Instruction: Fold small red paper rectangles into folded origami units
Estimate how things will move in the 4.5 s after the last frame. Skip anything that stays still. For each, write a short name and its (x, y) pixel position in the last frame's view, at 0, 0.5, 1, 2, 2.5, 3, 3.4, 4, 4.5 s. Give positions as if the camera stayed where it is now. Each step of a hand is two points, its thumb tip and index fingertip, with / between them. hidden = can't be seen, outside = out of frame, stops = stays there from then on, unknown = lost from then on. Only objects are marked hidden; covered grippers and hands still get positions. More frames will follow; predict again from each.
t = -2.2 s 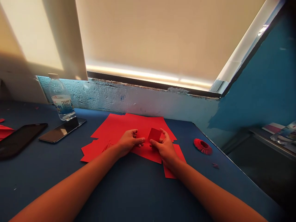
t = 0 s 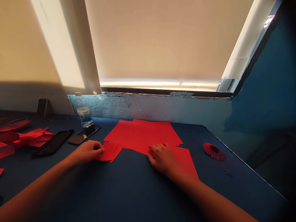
medium red paper rectangle: (184, 162) (184, 162) (177, 164) (157, 171) (155, 170) (160, 161) (157, 167) (155, 170) (155, 169)
left hand: (105, 148)/(101, 153) (103, 148)/(104, 146) (99, 144)/(100, 140) (154, 163)/(158, 166) (146, 155)/(149, 156) (148, 157)/(152, 165) (151, 161)/(148, 167) (149, 157)/(145, 167) (149, 158)/(143, 167)
right hand: (149, 153)/(149, 151) (155, 142)/(156, 139) unknown

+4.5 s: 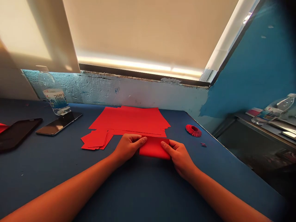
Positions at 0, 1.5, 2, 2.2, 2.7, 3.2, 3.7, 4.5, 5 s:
medium red paper rectangle: (154, 147) (154, 146) (154, 145) (154, 145) (154, 144) (154, 144) (154, 152) (154, 160) (153, 165)
left hand: (147, 139)/(141, 148) (146, 138)/(142, 147) (146, 138)/(141, 147) (147, 138)/(139, 147) (147, 137)/(140, 146) (147, 136)/(141, 145) (148, 140)/(142, 149) (154, 150)/(154, 151) (153, 152)/(153, 155)
right hand: (163, 142)/(158, 142) (166, 140)/(159, 139) (166, 140)/(159, 139) (166, 139)/(160, 139) (166, 140)/(160, 139) (166, 140)/(161, 140) (163, 143)/(161, 145) (159, 151)/(157, 153) (157, 153)/(156, 156)

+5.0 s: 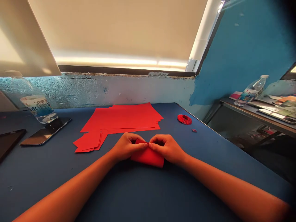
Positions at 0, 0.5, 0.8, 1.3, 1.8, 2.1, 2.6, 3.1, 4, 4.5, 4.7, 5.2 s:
medium red paper rectangle: (148, 155) (146, 140) (147, 142) (145, 143) (149, 137) (149, 137) (147, 140) (146, 138) (147, 141) (147, 140) (147, 139) (153, 136)
left hand: (147, 144)/(147, 146) (153, 141)/(144, 124) (151, 140)/(143, 125) (149, 140)/(142, 125) (143, 135)/(136, 124) (142, 134)/(138, 126) (144, 135)/(147, 137) (137, 129)/(142, 130) (133, 126)/(138, 127) (136, 126)/(142, 129) (145, 136)/(149, 139) (146, 139)/(147, 144)
right hand: (151, 144)/(150, 147) (156, 135)/(153, 136) (156, 137)/(153, 140) (153, 139)/(153, 143) (156, 134)/(156, 138) (157, 133)/(156, 138) (154, 136)/(153, 139) (154, 135)/(153, 139) (154, 136)/(154, 140) (154, 136)/(154, 139) (155, 135)/(154, 139) (160, 131)/(159, 133)

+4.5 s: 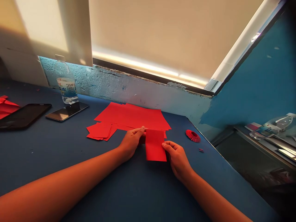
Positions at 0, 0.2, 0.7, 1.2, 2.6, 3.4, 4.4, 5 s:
medium red paper rectangle: (155, 145) (155, 144) (161, 143) (160, 141) (164, 137) (159, 145) (154, 158) (146, 138)
left hand: (148, 129)/(153, 133) (156, 141)/(157, 144) (155, 144)/(154, 148) (157, 145)/(153, 154) (154, 141)/(152, 147) (155, 142)/(157, 141) (155, 144)/(156, 148) (147, 130)/(147, 132)
right hand: (163, 143)/(161, 147) (164, 142)/(162, 146) (170, 140)/(168, 142) (169, 140)/(167, 141) (171, 138)/(169, 139) (169, 144)/(170, 133) (159, 144)/(157, 145) (151, 131)/(150, 134)

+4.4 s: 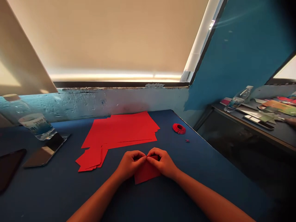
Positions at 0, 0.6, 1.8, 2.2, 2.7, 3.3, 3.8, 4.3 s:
medium red paper rectangle: (147, 171) (136, 152) (140, 151) (137, 151) (135, 145) (140, 145) (136, 142) (135, 143)
left hand: (146, 157)/(147, 159) (135, 145)/(136, 145) (127, 140)/(128, 142) (133, 143)/(133, 147) (127, 139)/(128, 140) (131, 145)/(134, 139) (127, 139)/(132, 141) (129, 138)/(123, 133)
right hand: (149, 156)/(147, 158) (140, 145)/(140, 147) (141, 142)/(143, 145) (140, 141)/(141, 145) (144, 136)/(144, 132) (144, 136)/(146, 132) (145, 136)/(143, 130) (141, 140)/(144, 133)

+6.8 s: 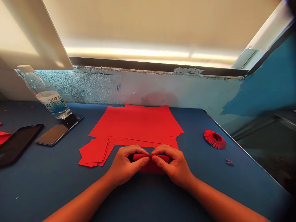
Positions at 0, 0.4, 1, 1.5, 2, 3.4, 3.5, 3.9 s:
medium red paper rectangle: (151, 163) (150, 171) (151, 171) (152, 167) (153, 164) (149, 175) stops
left hand: (148, 159)/(149, 158) (149, 158)/(150, 160) (149, 157)/(149, 162) (146, 153)/(146, 157) (143, 146)/(145, 147) (149, 158)/(150, 161) (149, 159)/(151, 162) (146, 156)/(146, 160)
right hand: (154, 158)/(153, 157) (153, 159)/(151, 161) (153, 157)/(152, 161) (155, 154)/(155, 158) (157, 150)/(157, 155) (152, 158)/(154, 163) stops

